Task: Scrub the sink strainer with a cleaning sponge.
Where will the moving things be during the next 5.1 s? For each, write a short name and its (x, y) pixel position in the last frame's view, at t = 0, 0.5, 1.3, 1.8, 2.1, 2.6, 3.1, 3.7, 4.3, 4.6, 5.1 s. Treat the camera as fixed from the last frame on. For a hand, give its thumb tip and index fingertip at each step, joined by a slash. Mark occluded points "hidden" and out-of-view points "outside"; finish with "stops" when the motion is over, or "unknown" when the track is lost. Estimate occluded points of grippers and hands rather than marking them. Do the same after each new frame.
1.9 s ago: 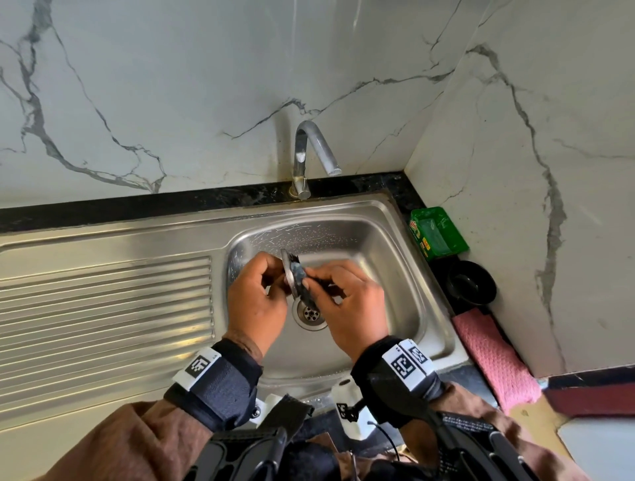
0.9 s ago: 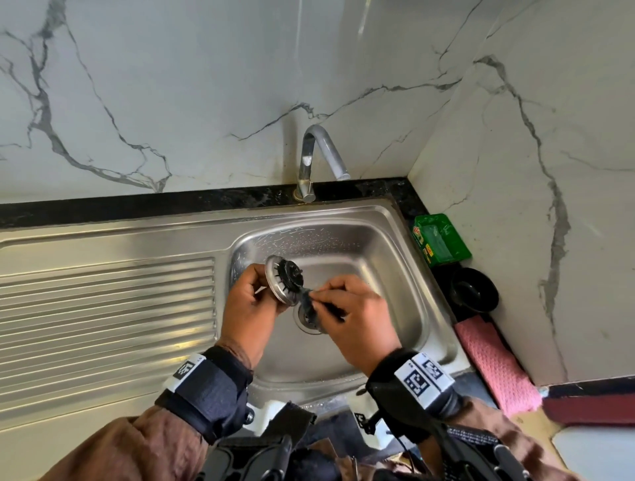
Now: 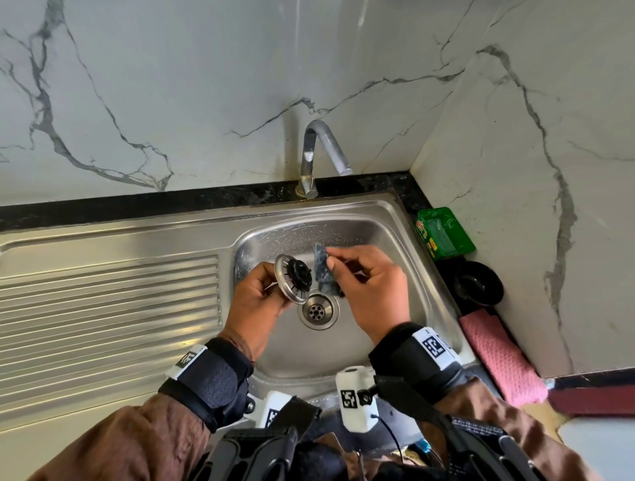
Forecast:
round metal sink strainer: (294, 278) (306, 285) (310, 290) (337, 296) (356, 289) (360, 274) (342, 281) (251, 251) (183, 238) (184, 240) (191, 233)
dark blue-gray scrub sponge: (324, 269) (321, 290) (323, 293) (346, 297) (367, 304) (441, 230) (455, 240) stops
left hand: (296, 289)/(294, 277) (301, 287)/(305, 281) (299, 292)/(307, 284) (329, 298)/(341, 301) (348, 290)/(359, 291) (352, 278)/(359, 271) (340, 284)/(340, 277) (255, 265)/(255, 255) (179, 246)/(180, 240) (178, 249)/(177, 239) (203, 262)/(204, 249)
right hand: (329, 265)/(328, 254) (328, 277)/(322, 270) (330, 291)/(328, 304) (357, 297)/(352, 293) (376, 290)/(372, 287) (461, 231)/(462, 218) (452, 250)/(443, 241) (392, 311)/(386, 308) (393, 351)/(380, 338) (358, 328)/(349, 329) (338, 309)/(330, 310)

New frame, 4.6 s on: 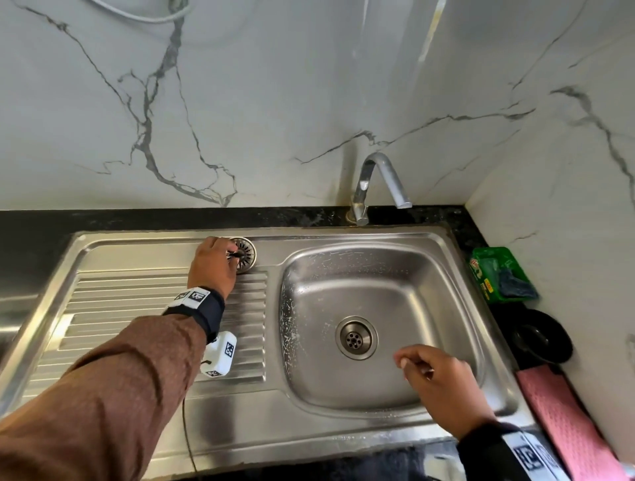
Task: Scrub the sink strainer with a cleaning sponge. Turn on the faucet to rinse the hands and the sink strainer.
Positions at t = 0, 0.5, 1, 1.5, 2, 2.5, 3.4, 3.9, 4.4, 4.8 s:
left hand: (234, 262)/(235, 253) (257, 278)/(260, 266) (355, 234)/(366, 227) (350, 226)/(368, 207) (336, 246)/(343, 213) (374, 250)/(381, 248) (325, 285)/(335, 292) (320, 291)/(328, 294) (303, 297)/(312, 300) (283, 303)/(294, 305)
right hand: (405, 366)/(396, 366) (384, 342)/(376, 343) (407, 337)/(398, 336) (410, 318)/(401, 314) (394, 266)/(384, 265) (402, 239)/(385, 245) (383, 233)/(366, 238) (389, 239)/(372, 240) (376, 240)/(355, 245) (371, 239)/(354, 241)

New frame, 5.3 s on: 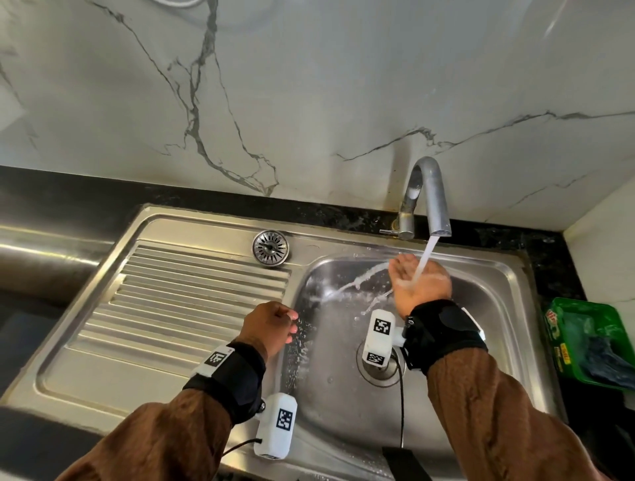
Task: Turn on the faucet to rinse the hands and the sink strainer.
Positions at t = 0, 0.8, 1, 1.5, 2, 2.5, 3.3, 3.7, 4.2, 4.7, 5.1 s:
left hand: (284, 314)/(296, 319) (272, 317)/(285, 320) (279, 319)/(288, 323) (275, 326)/(285, 327) (271, 336)/(285, 330) (262, 343)/(282, 331) (267, 335)/(283, 326) stops
right hand: (414, 259)/(392, 254) (398, 278)/(389, 273) (337, 303)/(324, 305) (383, 282)/(375, 278) (419, 285)/(408, 277) (315, 315)/(302, 319) (321, 317)/(312, 321) (387, 268)/(379, 262) (432, 281)/(420, 268) (304, 373)/(298, 382) (411, 271)/(403, 262)

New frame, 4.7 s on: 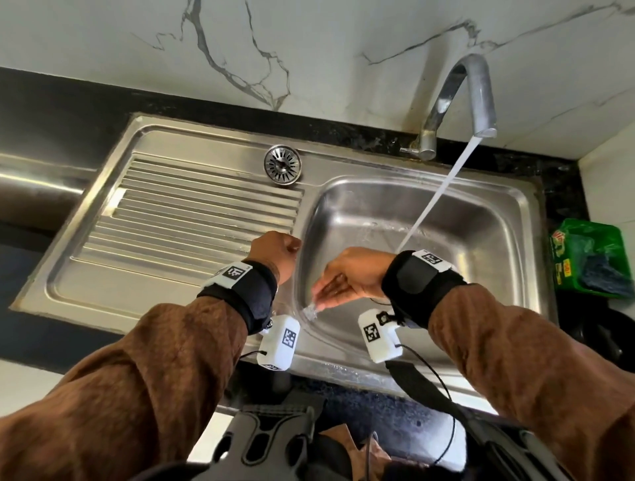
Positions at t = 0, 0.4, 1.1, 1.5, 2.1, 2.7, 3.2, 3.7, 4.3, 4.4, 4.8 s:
left hand: (289, 250)/(300, 244) (285, 251)/(300, 243) (284, 251)/(300, 242) (285, 251)/(301, 243) (357, 209)/(364, 221) (436, 192)/(455, 192) (434, 350)/(426, 361) (437, 263)/(447, 274) (443, 200)/(460, 206) (476, 231)/(483, 239) (478, 268)/(488, 285)
right hand: (326, 281)/(318, 290) (433, 189)/(427, 179) (380, 225)/(369, 225) (413, 200)/(407, 193) (415, 339)/(405, 349) (549, 356)/(524, 343) (551, 367)/(524, 352) (572, 379)/(546, 363) (563, 366)/(539, 351) (579, 377)/(553, 359) (593, 391)/(564, 371)

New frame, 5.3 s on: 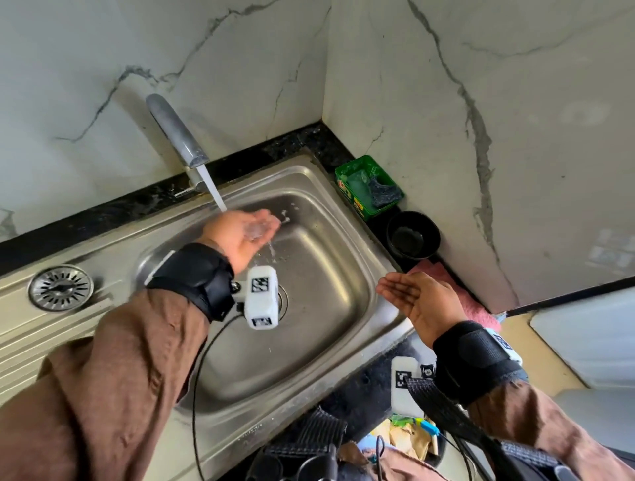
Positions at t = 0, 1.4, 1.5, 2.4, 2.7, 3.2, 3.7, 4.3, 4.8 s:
left hand: (261, 220)/(272, 218) (176, 270)/(188, 257) (176, 273)/(189, 260) (164, 262)/(172, 252) (172, 214)/(172, 200) (171, 217)/(169, 198) (189, 207)/(180, 174) (217, 271)/(229, 263) (45, 290)/(37, 286)
right hand: (406, 278)/(388, 278) (229, 213)/(212, 212) (271, 194)/(261, 190) (308, 201)/(300, 194) (291, 247)/(275, 249) (244, 217)/(224, 224) (243, 214)/(226, 215) (247, 240)/(230, 247) (253, 269)/(229, 269)

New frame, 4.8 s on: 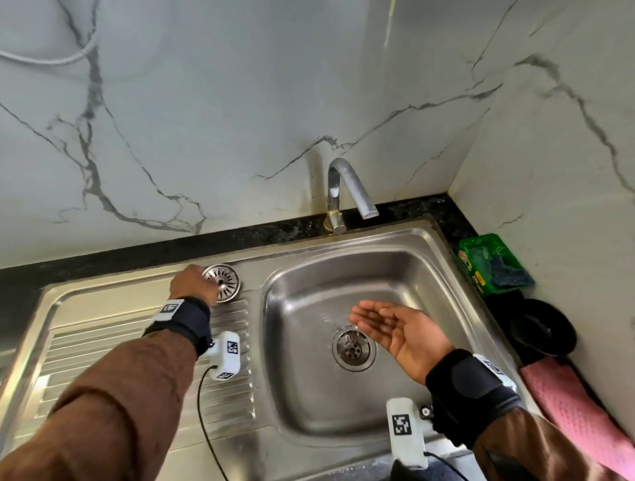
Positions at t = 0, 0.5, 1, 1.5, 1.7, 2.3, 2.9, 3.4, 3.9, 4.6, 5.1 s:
round metal sink strainer: (220, 283) (348, 307) (372, 293) (356, 270) (349, 283) (361, 277) (368, 270) (363, 276) (357, 282) (361, 279) (363, 268)
left hand: (211, 280)/(205, 276) (330, 300)/(334, 301) (329, 235)/(337, 218) (312, 232)/(319, 234) (316, 228)/(317, 230) (320, 223)/(320, 226) (318, 224)/(317, 230) (318, 224)/(316, 230) (315, 226)/(315, 230) (315, 232)/(324, 237) (337, 209)/(334, 215)
right hand: (381, 313)/(359, 306) (372, 311)/(366, 309) (382, 292)/(373, 294) (364, 271)/(358, 271) (360, 278)/(353, 282) (369, 275)/(361, 277) (369, 284)/(364, 277) (367, 288)/(359, 288) (367, 285)/(360, 287) (370, 286)/(361, 289) (372, 277)/(363, 277)

